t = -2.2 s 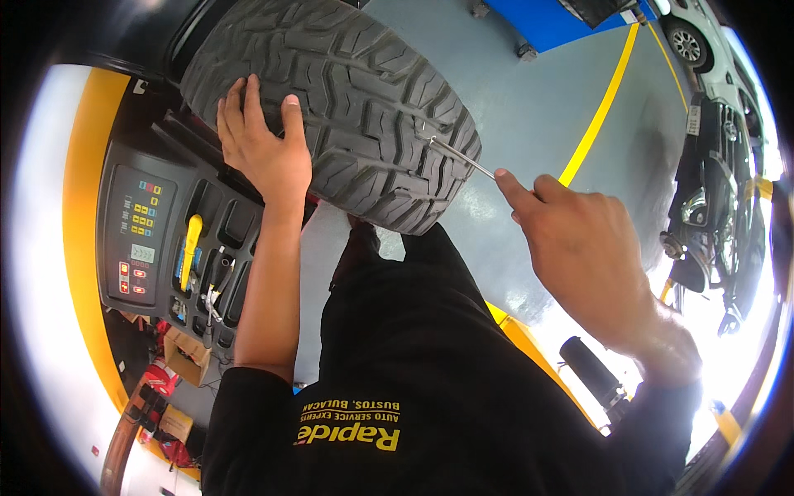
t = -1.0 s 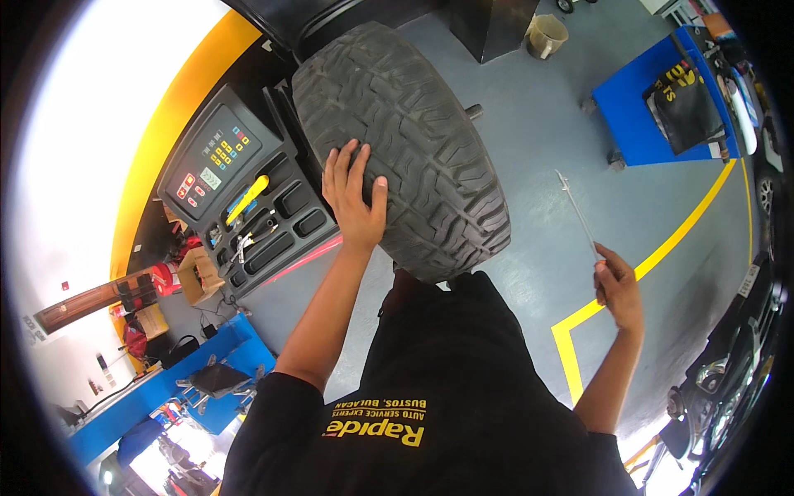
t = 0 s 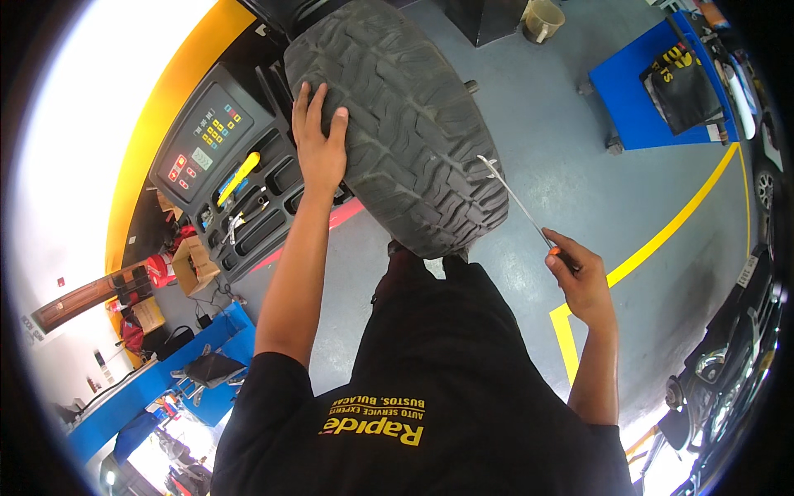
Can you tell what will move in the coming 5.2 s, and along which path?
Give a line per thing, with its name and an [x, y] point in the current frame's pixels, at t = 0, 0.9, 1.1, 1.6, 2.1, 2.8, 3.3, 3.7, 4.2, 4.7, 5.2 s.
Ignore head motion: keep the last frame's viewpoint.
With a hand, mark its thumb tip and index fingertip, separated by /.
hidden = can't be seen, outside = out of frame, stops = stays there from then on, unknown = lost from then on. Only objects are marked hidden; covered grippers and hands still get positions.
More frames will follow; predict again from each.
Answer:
large black off-road tire: [397, 126] [389, 136] [383, 138] [375, 134] [407, 133] [416, 148] [409, 141] [406, 132] [401, 130] [385, 131] [396, 135]
long screwdriver with orange and black handle: [533, 223] [462, 249] [461, 255] [468, 132] [475, 252] [520, 282] [511, 261] [500, 255] [453, 244] [450, 208] [490, 130]
left hand: [341, 110]/[321, 86] [346, 114]/[319, 87] [355, 113]/[326, 86] [327, 120]/[305, 96] [356, 131]/[331, 101] [365, 163]/[339, 131] [333, 153]/[318, 130] [332, 75]/[319, 50] [343, 84]/[327, 57] [352, 89]/[335, 62] [352, 100]/[342, 71]
right hand: [546, 260]/[546, 234] [480, 301]/[476, 264] [473, 306]/[474, 269] [498, 127]/[474, 132] [499, 281]/[486, 249] [550, 296]/[530, 287] [522, 296]/[523, 270] [510, 294]/[511, 265] [464, 286]/[466, 257] [481, 235]/[474, 201] [506, 117]/[502, 129]

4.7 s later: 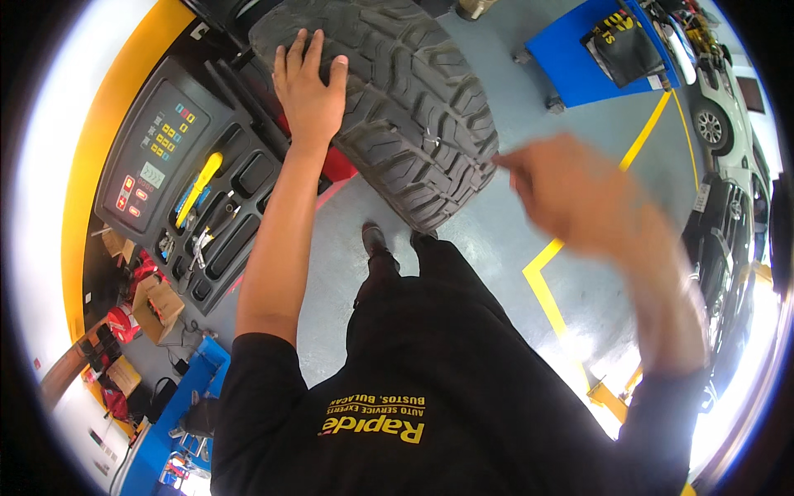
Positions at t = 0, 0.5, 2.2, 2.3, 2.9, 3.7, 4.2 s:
large black off-road tire: [378, 102] [392, 104] [389, 106] [389, 108] [384, 100] [394, 105] [399, 106]
long screwdriver with orange and black handle: [486, 157] [501, 88] [482, 249] [470, 267] [508, 240] [521, 209] [515, 223]
left hand: [343, 60]/[321, 33] [345, 70]/[333, 41] [348, 81]/[331, 51] [351, 83]/[334, 53] [372, 137]/[372, 106] [334, 73]/[312, 43] [360, 109]/[340, 72]
right hand: [525, 176]/[506, 150] [518, 76]/[507, 88] [502, 275]/[492, 260] [493, 289]/[483, 273] [532, 272]/[527, 251] [536, 241]/[532, 219] [532, 246]/[526, 226]

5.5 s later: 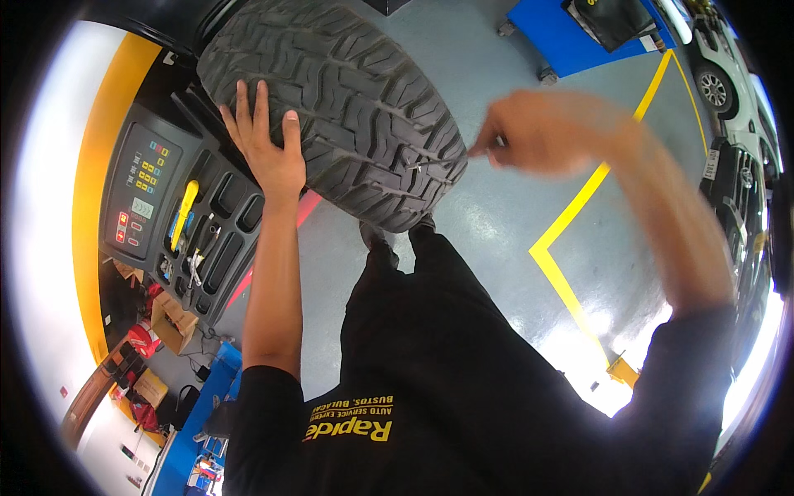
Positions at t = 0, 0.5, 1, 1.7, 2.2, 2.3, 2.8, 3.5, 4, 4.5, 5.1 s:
long screwdriver with orange and black handle: [468, 155] [489, 176] [481, 175] [483, 168] [466, 156] [463, 158] [464, 156] [452, 209] [438, 208] [448, 83] [448, 95]
left hand: [292, 111]/[266, 81] [291, 112]/[265, 82] [314, 147]/[288, 116] [281, 114]/[250, 89] [318, 143]/[283, 115] [326, 150]/[291, 121] [355, 194]/[325, 165] [367, 171]/[322, 136] [364, 172]/[326, 137] [345, 166]/[311, 134] [361, 180]/[328, 147]
right hand: [503, 163]/[485, 156] [513, 168]/[504, 171] [519, 202]/[506, 184] [514, 199]/[503, 176] [497, 187]/[485, 161] [494, 187]/[481, 161] [498, 189]/[487, 165] [480, 245]/[469, 215] [466, 251]/[457, 209] [459, 86]/[444, 92] [467, 104]/[452, 110]

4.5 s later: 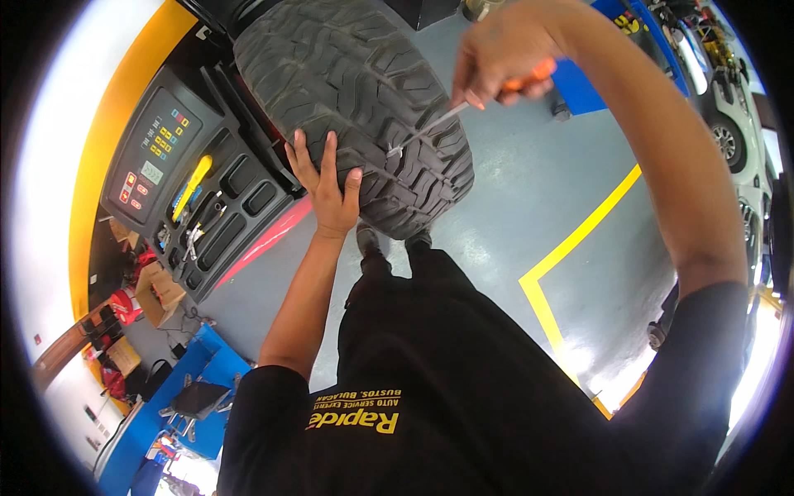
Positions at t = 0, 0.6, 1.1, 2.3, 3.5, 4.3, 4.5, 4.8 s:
large black off-road tire: [357, 112] [360, 118] [354, 125] [335, 122] [340, 128] [357, 129] stops
long screwdriver with orange and black handle: [464, 105] [462, 116] [480, 194] [403, 227] [446, 182] [460, 138] [453, 181] [415, 272]
left hand: [357, 170]/[329, 136] [370, 185]/[343, 150] [364, 177]/[340, 139] [341, 142]/[311, 105] [342, 164]/[314, 126] unknown
right hand: [473, 110]/[459, 113] [478, 126]/[463, 131] [507, 217]/[495, 199] [422, 261]/[419, 234] [471, 194]/[452, 181] [475, 134]/[454, 143] [464, 195]/[446, 176] [435, 283]/[423, 257]

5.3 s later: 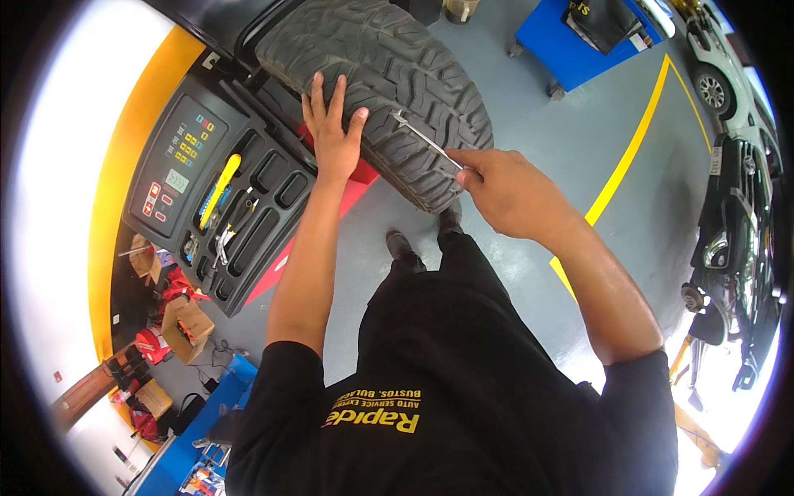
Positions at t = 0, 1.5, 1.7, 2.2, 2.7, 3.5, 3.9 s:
large black off-road tire: [378, 99] [385, 96] [397, 98] [385, 102] [384, 100] [371, 98] [373, 97]
long screwdriver with orange and black handle: [453, 161] [473, 128] [487, 104] [471, 203] [478, 190] [450, 173] [467, 152]
left hand: [370, 110]/[344, 79] [380, 134]/[356, 103] [384, 128]/[363, 95] [363, 130]/[347, 92] [358, 135]/[344, 93] [383, 139]/[369, 108] [393, 156]/[382, 126]
right hand: [463, 172]/[451, 153] [482, 138]/[458, 127] [499, 108]/[476, 111] [495, 218]/[478, 199] [505, 226]/[494, 202] [490, 206]/[474, 180] [497, 167]/[484, 156]

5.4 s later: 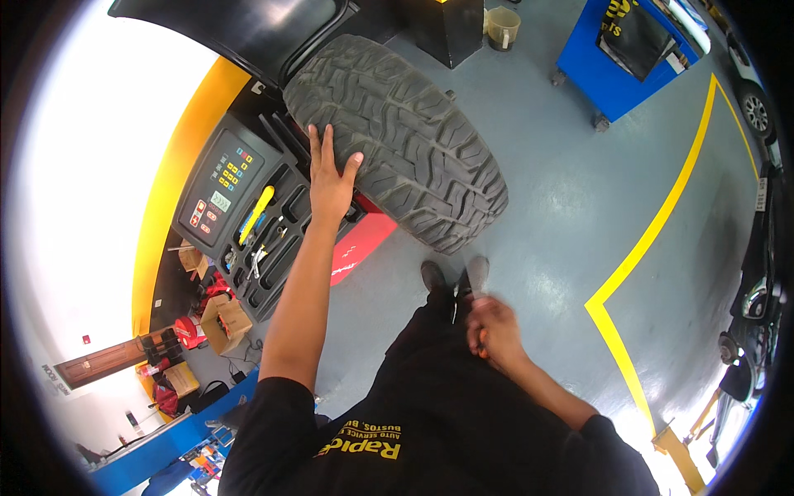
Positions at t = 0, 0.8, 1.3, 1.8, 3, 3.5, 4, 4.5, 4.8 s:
long screwdriver with orange and black handle: [479, 298] [541, 238] [527, 244] [541, 244] [457, 242] [293, 250] [275, 241] stops
left hand: [358, 154]/[327, 126] [400, 197]/[359, 162] [388, 197]/[359, 168] [385, 195]/[359, 167] outside [263, 372]/[266, 364] [282, 343]/[286, 337] [270, 319]/[273, 314] [261, 322]/[266, 318]
right hand: [494, 292]/[482, 293] [541, 258]/[533, 253] [533, 272]/[528, 262] [548, 274]/[542, 263] [475, 259]/[470, 247] [316, 250]/[312, 240] [287, 234]/[280, 227] [287, 237]/[276, 228] [273, 233]/[264, 222]

